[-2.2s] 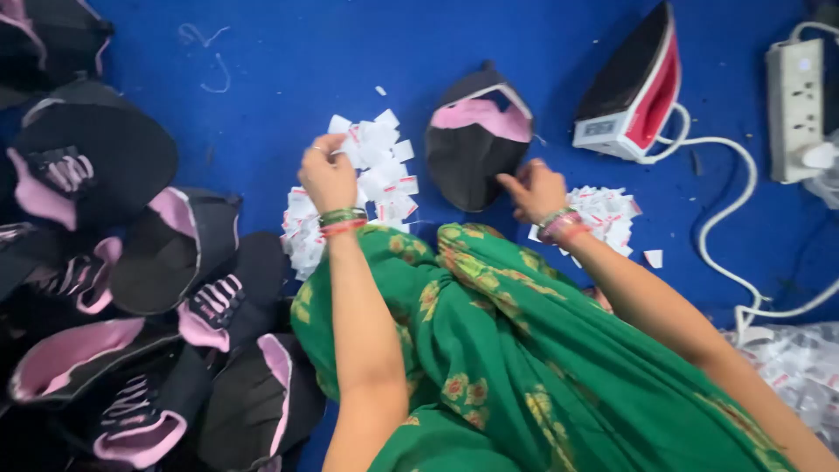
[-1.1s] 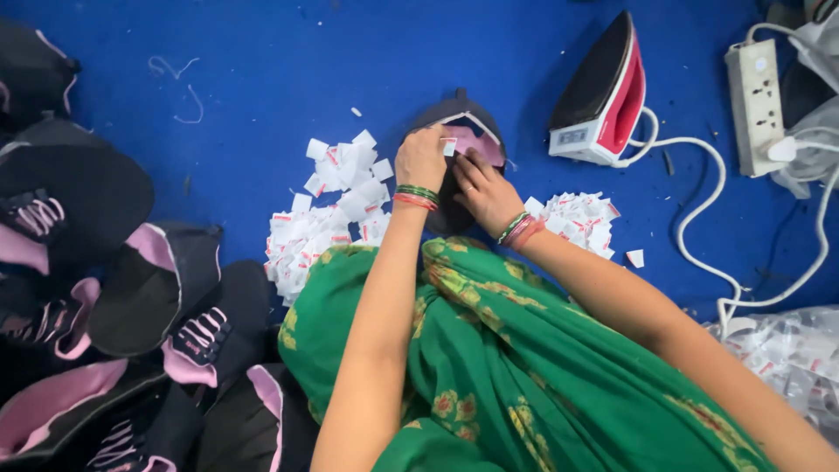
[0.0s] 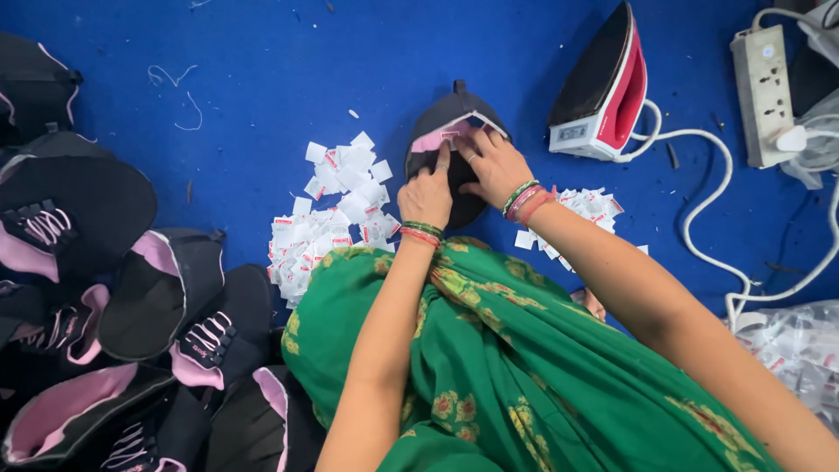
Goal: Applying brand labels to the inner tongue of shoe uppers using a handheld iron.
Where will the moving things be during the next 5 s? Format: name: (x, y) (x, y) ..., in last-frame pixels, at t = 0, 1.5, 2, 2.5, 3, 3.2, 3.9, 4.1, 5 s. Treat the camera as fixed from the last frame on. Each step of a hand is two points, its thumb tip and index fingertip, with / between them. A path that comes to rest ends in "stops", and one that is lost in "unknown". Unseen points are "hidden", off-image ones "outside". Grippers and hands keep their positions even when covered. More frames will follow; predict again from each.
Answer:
red and white clothes iron: (604, 90) (613, 79) (549, 161) (522, 148) (514, 147) (518, 138) (492, 134) (516, 144) (505, 127)
black shoe upper with pink lining: (458, 155) (461, 149) (460, 140) (467, 136) (461, 133) (460, 126) (457, 122) stops
small white brand label: (447, 139) (451, 137) (455, 124) (452, 126) (446, 116) stops
left hand: (442, 180)/(443, 140) (440, 181)/(448, 139) (443, 171)/(451, 126) (443, 168)/(450, 123) (428, 143)/(427, 117) (429, 151)/(422, 122) (449, 156)/(415, 114) (446, 157)/(416, 111) (437, 154)/(427, 112)
right hand: (465, 192)/(456, 139) (632, 91)/(657, 68) (515, 152)/(519, 109) (475, 149)/(485, 117) (482, 139)/(490, 109) (488, 125)/(500, 89) (459, 128)/(465, 100) (484, 135)/(495, 108) (470, 113)/(484, 91)

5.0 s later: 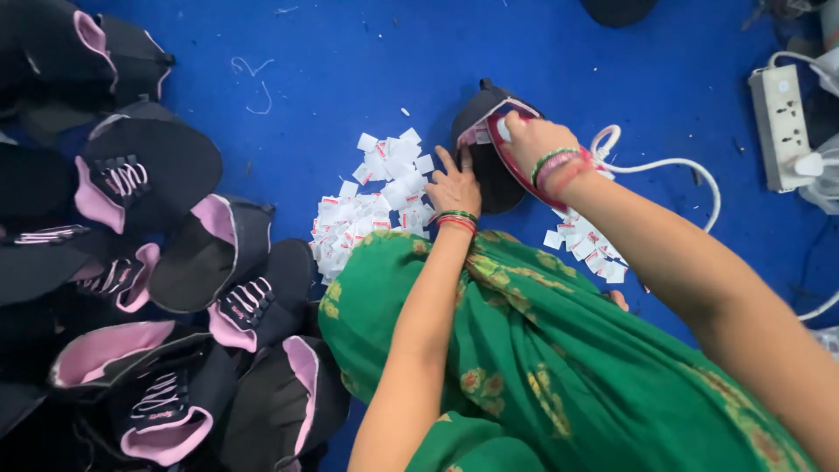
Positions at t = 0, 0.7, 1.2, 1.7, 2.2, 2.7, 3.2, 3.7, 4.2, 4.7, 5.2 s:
red and white clothes iron: (535, 157) (523, 160) (541, 161) (523, 161) (527, 170) (559, 181) (637, 104) (618, 116) (633, 89) stops
black shoe upper with pink lining: (493, 148) (492, 140) (490, 144) (489, 150) (492, 151) (497, 159) (495, 160) (486, 161) (492, 145) (495, 168) (496, 199)
left hand: (468, 179)/(462, 140) (467, 176)/(462, 136) (462, 178)/(457, 137) (465, 186)/(458, 148) (465, 191)/(460, 152) (461, 187)/(462, 162) (492, 153)/(484, 144) (480, 148)/(481, 139) (478, 179)/(488, 167) (447, 169)/(443, 146) (459, 196)/(450, 161)
right hand: (504, 142)/(518, 124) (497, 145)/(507, 122) (505, 142)/(519, 117) (496, 137)/(503, 107) (502, 167)/(509, 141) (526, 181)/(530, 153) (647, 70)/(666, 56) (656, 95)/(649, 111) (510, 163)/(505, 127) (512, 149)/(501, 138) (505, 162)/(506, 130)

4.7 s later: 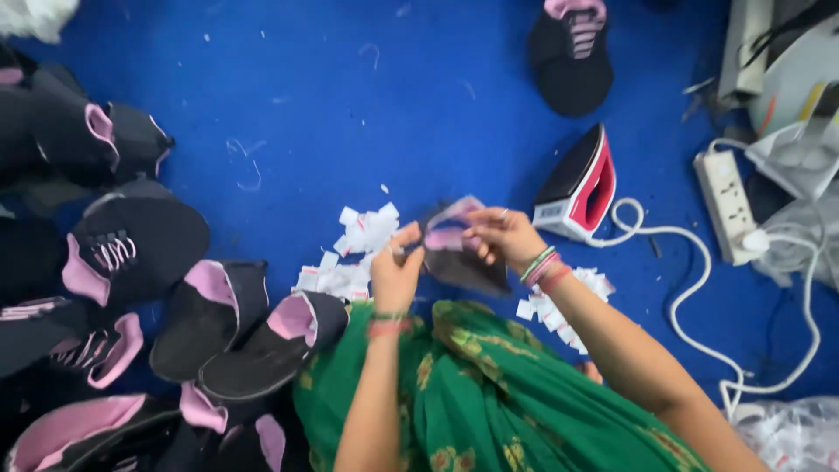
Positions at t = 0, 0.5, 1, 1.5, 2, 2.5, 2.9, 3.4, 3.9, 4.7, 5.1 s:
black shoe upper with pink lining: (464, 246) (467, 274) (465, 85) hidden hidden hidden hidden hidden hidden hidden hidden
black shoe upper with pink lining: (275, 346) (275, 346) (275, 346) (275, 346) (260, 324) (384, 219) (448, 218) (458, 219) (464, 216) (446, 223) (449, 222)
small white brand label: hidden hidden hidden hidden hidden hidden hidden hidden (532, 264) (478, 227) (451, 209)
left hand: (420, 249)/(416, 229) (433, 273)/(423, 240) (349, 470)/(359, 446) outside (304, 306)/(282, 289) (393, 213)/(375, 183) (397, 238)/(398, 228) (429, 263)/(424, 235) (459, 260)/(466, 243) (448, 243)/(443, 210) (450, 239)/(443, 210)
right hand: (477, 230)/(468, 219) (473, 241)/(471, 214) (521, 98)/(521, 94) (488, 203)/(474, 198) (480, 239)/(472, 235) (428, 295)/(428, 229) (468, 247)/(459, 226) (527, 248)/(526, 245) (540, 286)/(539, 280) (454, 204)/(447, 199) (471, 213)/(465, 206)

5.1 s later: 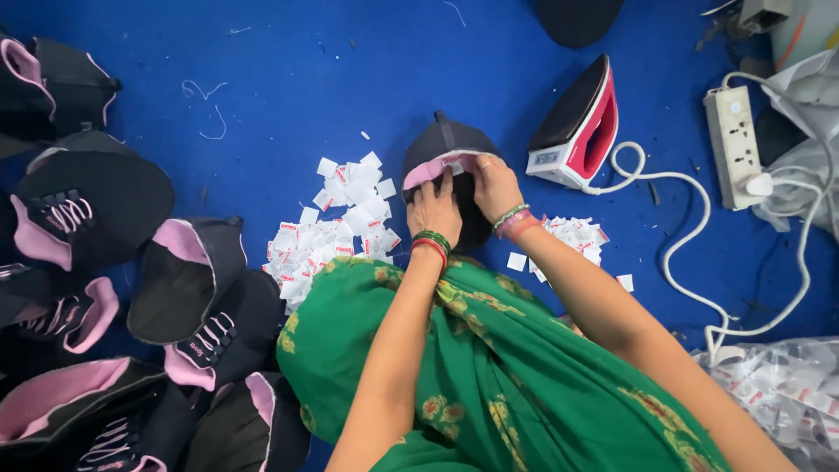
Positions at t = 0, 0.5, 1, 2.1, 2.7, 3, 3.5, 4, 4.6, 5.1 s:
red and white clothes iron: (579, 128) (579, 128) (579, 128) (591, 132) (523, 188) (515, 191) (519, 192) (515, 192) (500, 191) (502, 192)
left hand: (454, 200)/(447, 167) (452, 203)/(452, 164) (452, 201)/(451, 164) (455, 201)/(456, 164) (458, 199)/(457, 162) (457, 195)/(455, 159) (459, 199)/(455, 162) (439, 203)/(418, 170) (434, 199)/(423, 162) (436, 199)/(422, 161)
right hand: (478, 171)/(472, 163) (485, 190)/(457, 160) (481, 190)/(459, 160) (591, 124)/(609, 85) (483, 186)/(488, 154) (481, 177)/(485, 152) (483, 184)/(489, 156) (480, 177)/(486, 146) (466, 182)/(472, 154) (472, 178)/(481, 152)

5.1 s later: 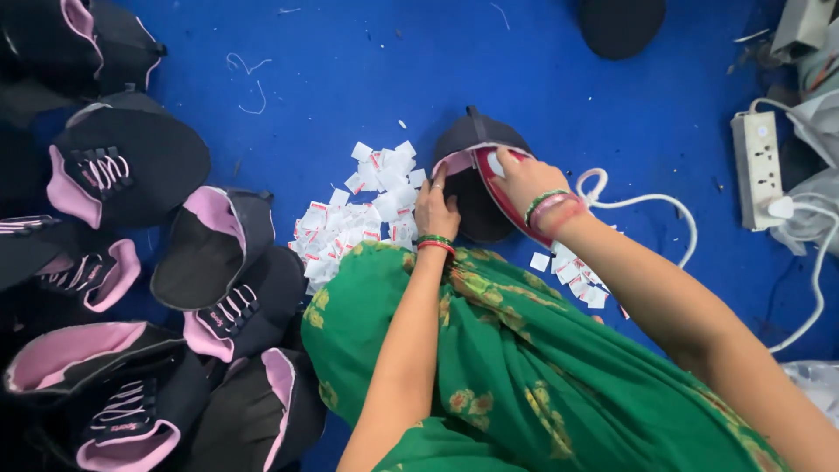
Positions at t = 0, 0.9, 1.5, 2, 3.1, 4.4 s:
red and white clothes iron: (522, 194) (519, 194) (534, 197) (511, 191) (523, 204) (602, 108)
black shoe upper with pink lining: (478, 177) (479, 177) (475, 178) (471, 176) (474, 187) (478, 155)
left hand: (451, 199)/(443, 160) (452, 199)/(444, 159) (447, 195)/(442, 160) (442, 195)/(442, 161) (445, 195)/(442, 161) (457, 169)/(460, 154)
right hand: (494, 178)/(503, 155) (494, 186)/(495, 155) (503, 177)/(513, 157) (482, 172)/(492, 148) (495, 182)/(507, 154) (627, 107)/(637, 91)

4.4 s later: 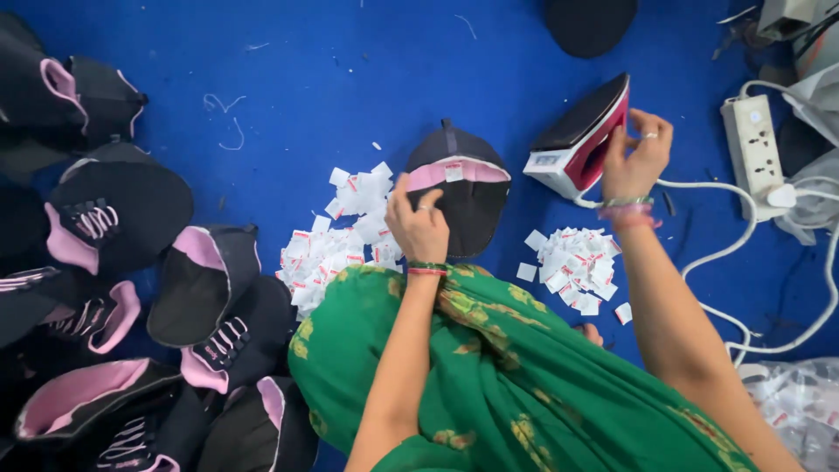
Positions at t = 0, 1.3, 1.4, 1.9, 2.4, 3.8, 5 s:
red and white clothes iron: (585, 138) (594, 169) (594, 169) (594, 169) (594, 169) (594, 169) (601, 163)
black shoe upper with pink lining: (202, 282) (460, 183) (461, 186) (472, 206) (468, 204) (457, 211) (460, 211)
left hand: (437, 206)/(438, 191) (416, 198)/(418, 184) (394, 208)/(395, 200) (434, 237)/(438, 222) (338, 220)/(336, 206) (456, 213)/(462, 197) (457, 237)/(464, 197)
right hand: (612, 133)/(622, 117) (482, 224)/(475, 209) (488, 220)/(477, 202) (485, 254)/(488, 221) (467, 255)/(457, 221) (472, 259)/(472, 202) (614, 177)/(641, 167)

